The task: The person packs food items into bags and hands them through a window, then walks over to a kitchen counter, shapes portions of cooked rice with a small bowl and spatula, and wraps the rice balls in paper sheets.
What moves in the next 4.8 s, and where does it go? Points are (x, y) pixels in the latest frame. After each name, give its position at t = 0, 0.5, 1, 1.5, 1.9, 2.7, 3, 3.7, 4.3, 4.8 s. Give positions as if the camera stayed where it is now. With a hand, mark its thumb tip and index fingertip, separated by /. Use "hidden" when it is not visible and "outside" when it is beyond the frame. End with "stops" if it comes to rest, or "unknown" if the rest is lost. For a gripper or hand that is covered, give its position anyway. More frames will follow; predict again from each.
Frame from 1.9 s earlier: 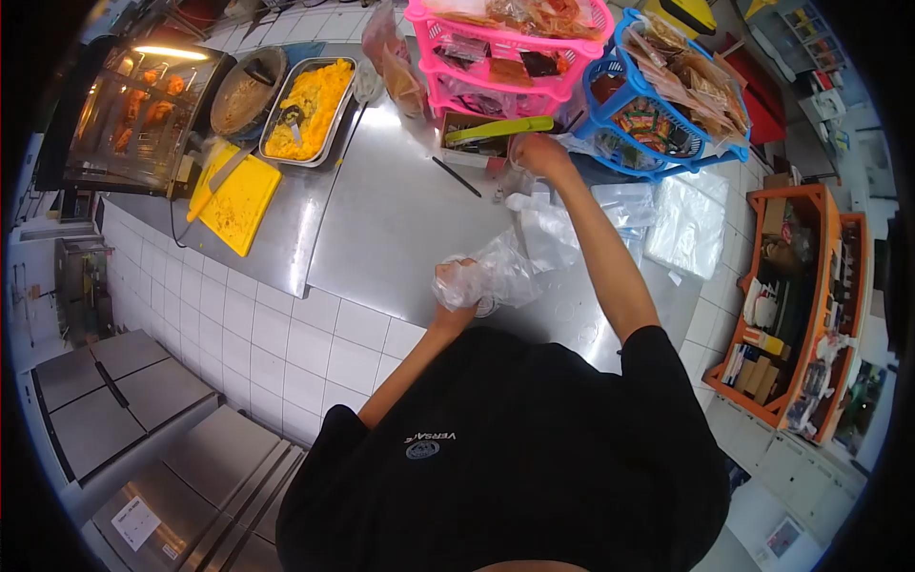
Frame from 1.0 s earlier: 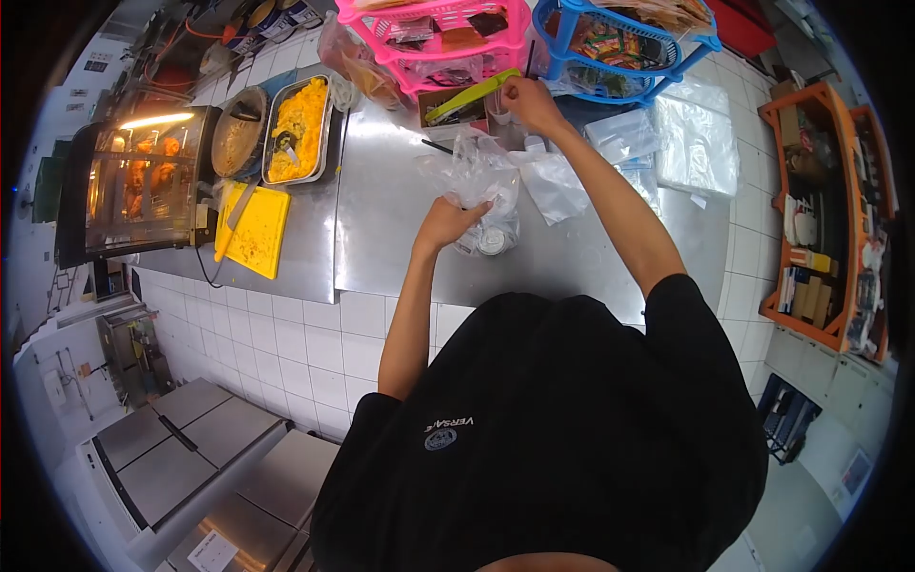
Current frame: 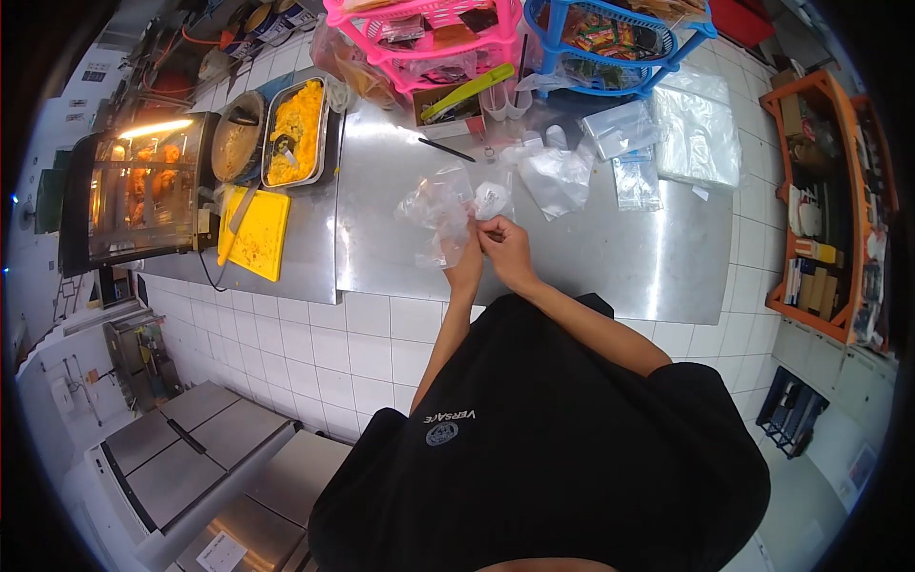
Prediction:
clear plastic bag with lidded cups: (455, 212) (452, 206) (453, 204) (452, 204) (454, 204) (469, 197) (468, 192) (494, 214) (789, 339) (855, 368)
left hand: (478, 213)/(466, 208) (469, 205)/(470, 202) (469, 207)/(467, 200) (468, 208)/(466, 201) (469, 208)/(468, 202) (474, 191)/(470, 201) (469, 181)/(467, 197) (480, 194)/(465, 194) (791, 349)/(791, 336) (830, 317)/(827, 300)
right hand: (478, 225)/(477, 226) (478, 211)/(478, 208) (477, 212)/(476, 212) (479, 213)/(477, 213) (479, 211)/(477, 211) (499, 223)/(500, 221) (494, 247)/(488, 240) (542, 280)/(547, 275) (779, 345)/(780, 336) (831, 366)/(834, 364)

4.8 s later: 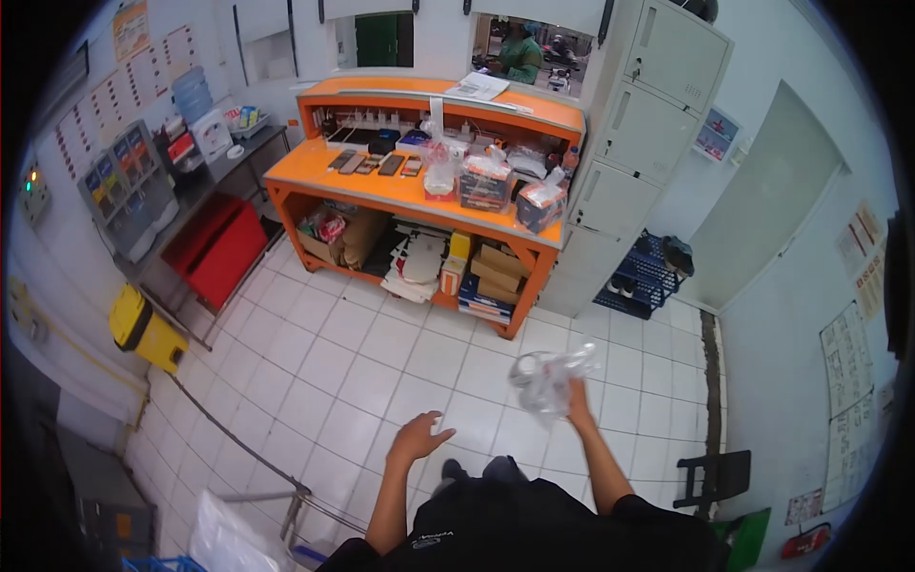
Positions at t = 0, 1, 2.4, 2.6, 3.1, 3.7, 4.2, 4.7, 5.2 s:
clear plastic bag with lidded cups: (548, 382) (525, 62) (499, 49) (499, 49) hidden hidden hidden hidden hidden
left hand: (454, 433)/(438, 416) (432, 272)/(433, 277) (421, 260)/(422, 266) (433, 290)/(432, 295) (494, 398)/(496, 406) (560, 516)/(558, 514) (576, 542)/(575, 536) outside unknown
right hand: (549, 390)/(552, 374) (540, 75)/(540, 75) (505, 106)/(507, 107) (453, 167)/(446, 169) (512, 320)/(510, 318) (434, 466)/(434, 462) outside outside outside

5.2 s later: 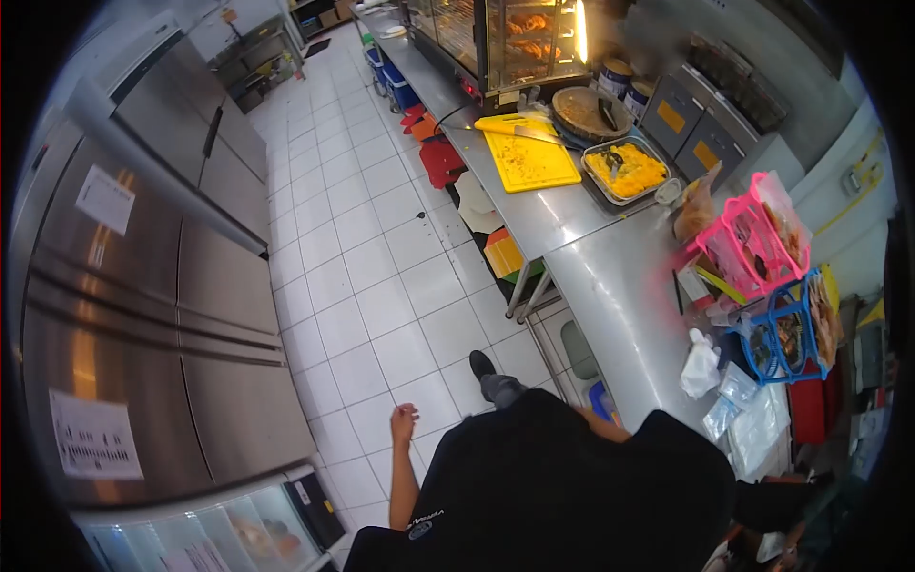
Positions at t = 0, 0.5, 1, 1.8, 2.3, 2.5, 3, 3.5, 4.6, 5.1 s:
left hand: (409, 403)/(411, 404) (380, 356)/(380, 359) (309, 170)/(311, 176) (342, 122)/(346, 126) (343, 150)/(346, 154) (338, 148)/(343, 150) (336, 148)/(336, 151) (355, 129)/(358, 132) (334, 84)/(334, 89) (310, 111)/(309, 118)
right hand: (561, 421)/(566, 422) (452, 213)/(455, 219) (436, 241)/(442, 247) (343, 215)/(337, 220) (381, 195)/(379, 203) (386, 194)/(381, 202) (385, 193)/(384, 204) (355, 113)/(372, 129) (386, 113)/(388, 120) (367, 59)/(371, 62)

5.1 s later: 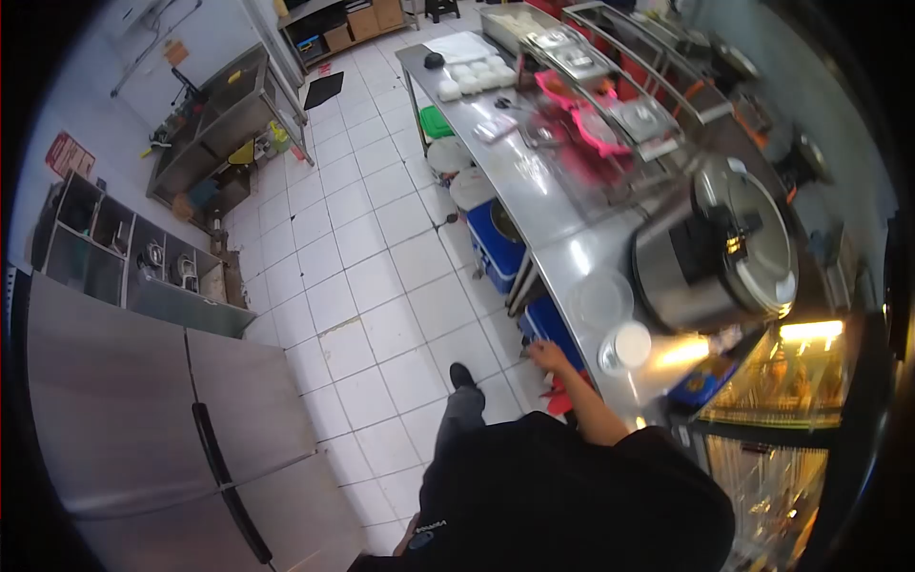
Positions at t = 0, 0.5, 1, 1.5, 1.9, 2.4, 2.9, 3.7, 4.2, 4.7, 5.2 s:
small black bowl: (433, 60) (433, 60) (431, 56) (438, 56) (386, 12) outside outside (516, 1) (533, 11) (546, 17) (547, 17)
white plastic rice paddle: hidden hidden hidden hidden hidden hidden (513, 27) (513, 27) (513, 27) (521, 27) (541, 34)
left hand: (435, 491)/(430, 491) (345, 270)/(348, 274) (333, 244)/(331, 251) (319, 105)/(318, 109) (384, 6)/outside outside outside outside (522, 0)/(543, 3) (535, 4)/(550, 9) (538, 6)/(553, 10)
right hand: (529, 349)/(532, 347) (506, 323)/(511, 327) (411, 58)/(419, 50) (425, 43)/(441, 42) (395, 1)/(387, 4) outside outside outside outside (514, 22)/(515, 23) (531, 27)/(531, 31)

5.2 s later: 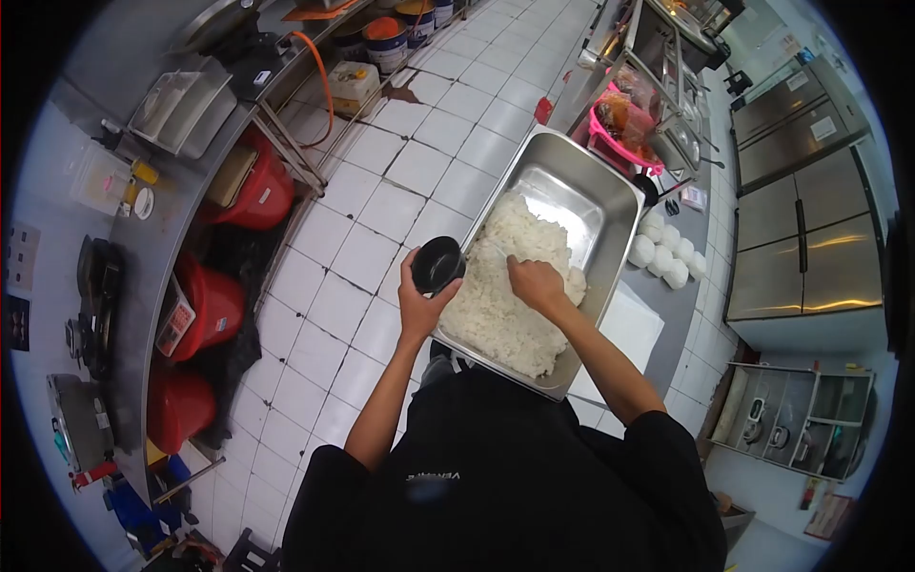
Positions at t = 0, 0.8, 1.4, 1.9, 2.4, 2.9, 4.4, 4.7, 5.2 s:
small black bowl: (436, 266) (453, 278) (503, 290) (490, 292) (515, 299) (514, 294) (473, 272) (449, 272) (437, 276)
white plastic rice paddle: (502, 252) (527, 298) (520, 296) (508, 290) (523, 310) (530, 300) (549, 278) (487, 285) (476, 317)
portion of cooked white rice: hidden hidden hidden hidden (515, 293) hidden (474, 274) (450, 273) (437, 275)
left hand: (460, 283)/(423, 250) (459, 301)/(440, 243) (505, 318)/(496, 264) (498, 318)/(480, 264) (513, 329)/(520, 272) (514, 322)/(513, 241) (478, 304)/(470, 241) (466, 296)/(434, 244) (463, 294)/(422, 253)
right hand: (514, 272)/(518, 269) (530, 307)/(537, 314) (531, 337)/(531, 301) (526, 326)/(523, 295) (550, 330)/(543, 320) (534, 327)/(554, 297) (560, 295)/(567, 281) (501, 298)/(504, 295) (483, 321)/(488, 322)

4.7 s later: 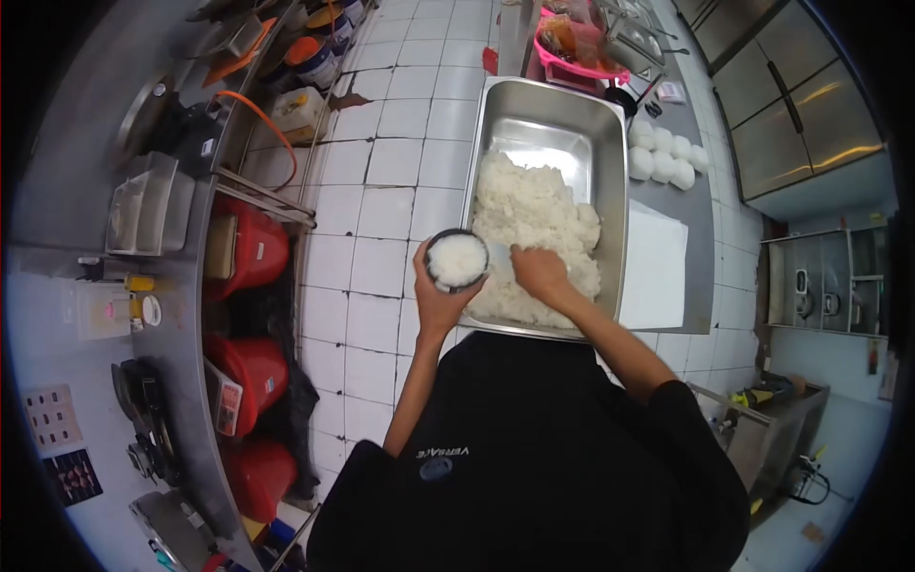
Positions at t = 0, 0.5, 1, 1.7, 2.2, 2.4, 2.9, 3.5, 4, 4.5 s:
small black bowl: (456, 260) (446, 268) (447, 265) (504, 246) (511, 256) (510, 260) (502, 253) (454, 273) (448, 270) (490, 244)
white plastic rice paddle: (500, 255) (501, 290) (518, 292) (545, 243) (531, 256) (534, 246) (521, 257) (502, 294) (499, 297) (550, 221)
portion of cooked white rice: (457, 260) (446, 267) (448, 265) (508, 245) (512, 256) (512, 262) (503, 252) (454, 272) (448, 269) (493, 242)
left hand: (482, 277)/(431, 238) (478, 276)/(423, 251) (479, 282)/(425, 244) (521, 272)/(494, 221) (518, 285)/(506, 225) (514, 290)/(504, 233) (513, 283)/(490, 225) (483, 284)/(434, 259) (479, 284)/(432, 256) (511, 268)/(468, 218)
right hand: (518, 263)/(521, 258) (509, 293)/(515, 291) (527, 294)/(534, 299) (564, 283)/(558, 245) (547, 277)/(545, 259) (555, 269)/(553, 256) (548, 269)/(541, 259) (527, 299)/(527, 293) (516, 300)/(516, 300) (565, 257)/(561, 222)

